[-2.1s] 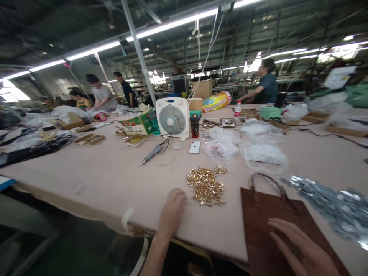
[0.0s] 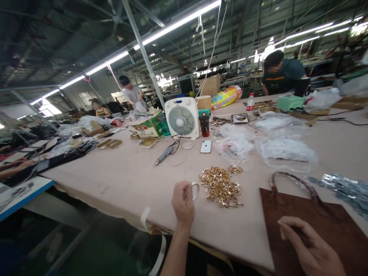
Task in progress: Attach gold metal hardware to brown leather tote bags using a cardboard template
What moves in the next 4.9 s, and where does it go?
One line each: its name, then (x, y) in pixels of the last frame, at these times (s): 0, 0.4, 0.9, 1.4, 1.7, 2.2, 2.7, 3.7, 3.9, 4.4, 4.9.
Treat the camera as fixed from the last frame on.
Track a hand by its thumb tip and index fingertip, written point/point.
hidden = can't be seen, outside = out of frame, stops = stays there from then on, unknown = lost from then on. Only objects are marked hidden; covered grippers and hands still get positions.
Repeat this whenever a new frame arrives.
white tape roll: (191, 192) (184, 191) (176, 191) (169, 190) stops
gold metal clasp: hidden hidden hidden hidden hidden (277, 199) (320, 221) (305, 216) (302, 211) (297, 212) (302, 210)
left hand: (189, 187)/(190, 186) (182, 183)/(182, 182) (181, 185)/(179, 174) (243, 202)/(245, 198) (243, 201)/(244, 204) (273, 200)/(279, 202) (319, 221)/(325, 223) (312, 221)/(316, 215) (307, 215)/(304, 205) (301, 220)/(298, 201) (306, 218)/(302, 201)
right hand: (283, 228)/(283, 227) (281, 221)/(279, 223) (285, 220)/(283, 222) (294, 218)/(289, 220) (296, 219)/(291, 220) (318, 217)/(314, 216) (332, 221)/(325, 213) (317, 217)/(315, 211) (322, 217)/(313, 210) (307, 217)/(296, 208) (317, 214)/(308, 210)

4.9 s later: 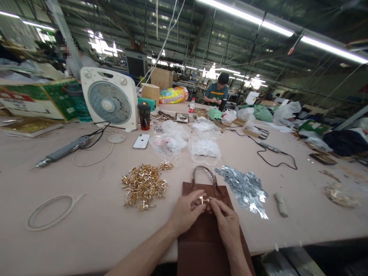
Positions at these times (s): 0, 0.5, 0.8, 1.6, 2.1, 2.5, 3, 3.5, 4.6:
gold metal clasp: (204, 200) (204, 202) (206, 203) (203, 204) (208, 205) (208, 205) (207, 205) (208, 207) (212, 213)
left hand: (205, 207)/(205, 192) (203, 207)/(206, 193) (209, 212)/(209, 198) (209, 208)/(207, 201) (207, 210)/(209, 201) (207, 209)/(211, 202) (208, 206)/(210, 203) (209, 207)/(210, 205) (210, 215)/(213, 212)
right hand: (211, 202)/(208, 198) (208, 200)/(204, 200) (211, 201)/(207, 206) (207, 209)/(208, 208) (211, 208)/(209, 206) (211, 207)/(210, 206) (210, 208)/(210, 210) (213, 211)/(210, 212) (218, 209)/(214, 214)

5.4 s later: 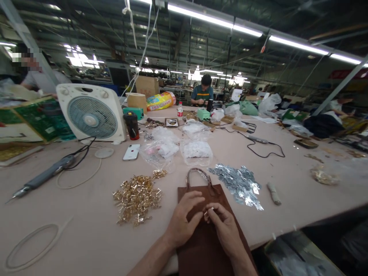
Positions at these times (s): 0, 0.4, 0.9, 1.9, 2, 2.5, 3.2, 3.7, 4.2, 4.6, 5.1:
brown leather tote bag: (210, 233) (203, 232) (203, 226) (205, 224) (205, 224) (205, 223) (205, 223) (203, 220) (204, 222) stops
gold metal clasp: (208, 212) (206, 189) (207, 191) (210, 189) (211, 189) (210, 189) (209, 188) (207, 189) stops
left hand: (200, 212)/(205, 200) (181, 198)/(176, 182) (192, 186)/(196, 186) (193, 184)/(206, 188) (193, 183)/(206, 188) (193, 183)/(206, 188) (193, 184)/(205, 188) stops
right hand: (210, 211)/(206, 210) (207, 191)/(207, 189) (209, 189)/(207, 187) (214, 188)/(210, 186) (215, 187)/(211, 187) (214, 187)/(211, 186) (213, 192)/(208, 186) (211, 192)/(206, 187) (210, 193)/(204, 188) stops

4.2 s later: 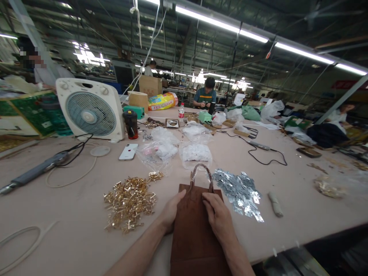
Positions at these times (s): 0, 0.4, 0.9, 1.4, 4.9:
brown leather tote bag: (200, 233) (200, 234) (200, 235) (199, 234) (194, 239)
right hand: (207, 202)/(201, 196) (207, 201)/(201, 195) (206, 201)/(200, 195) (207, 205)/(198, 197) (179, 181)/(181, 176)

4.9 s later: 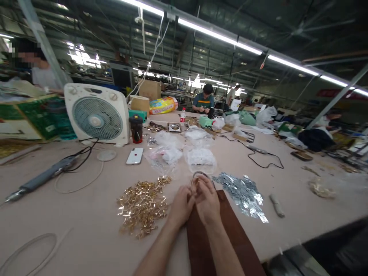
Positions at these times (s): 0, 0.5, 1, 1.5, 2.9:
brown leather tote bag: (217, 236) (213, 230) (223, 245) (225, 245) (227, 244)
gold metal clasp: hidden (207, 199) (208, 200) (215, 197) (201, 204)
right hand: (198, 184)/(197, 179) (210, 190)/(209, 188) (213, 190)/(212, 191) (216, 195)/(215, 195) (201, 205)/(200, 203)

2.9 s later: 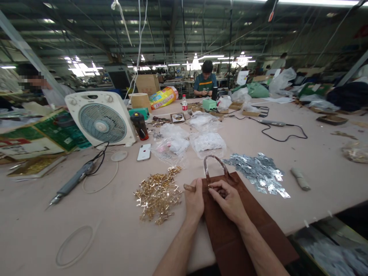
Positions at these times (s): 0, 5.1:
right hand: (210, 190)/(210, 187) (176, 172)/(173, 167)

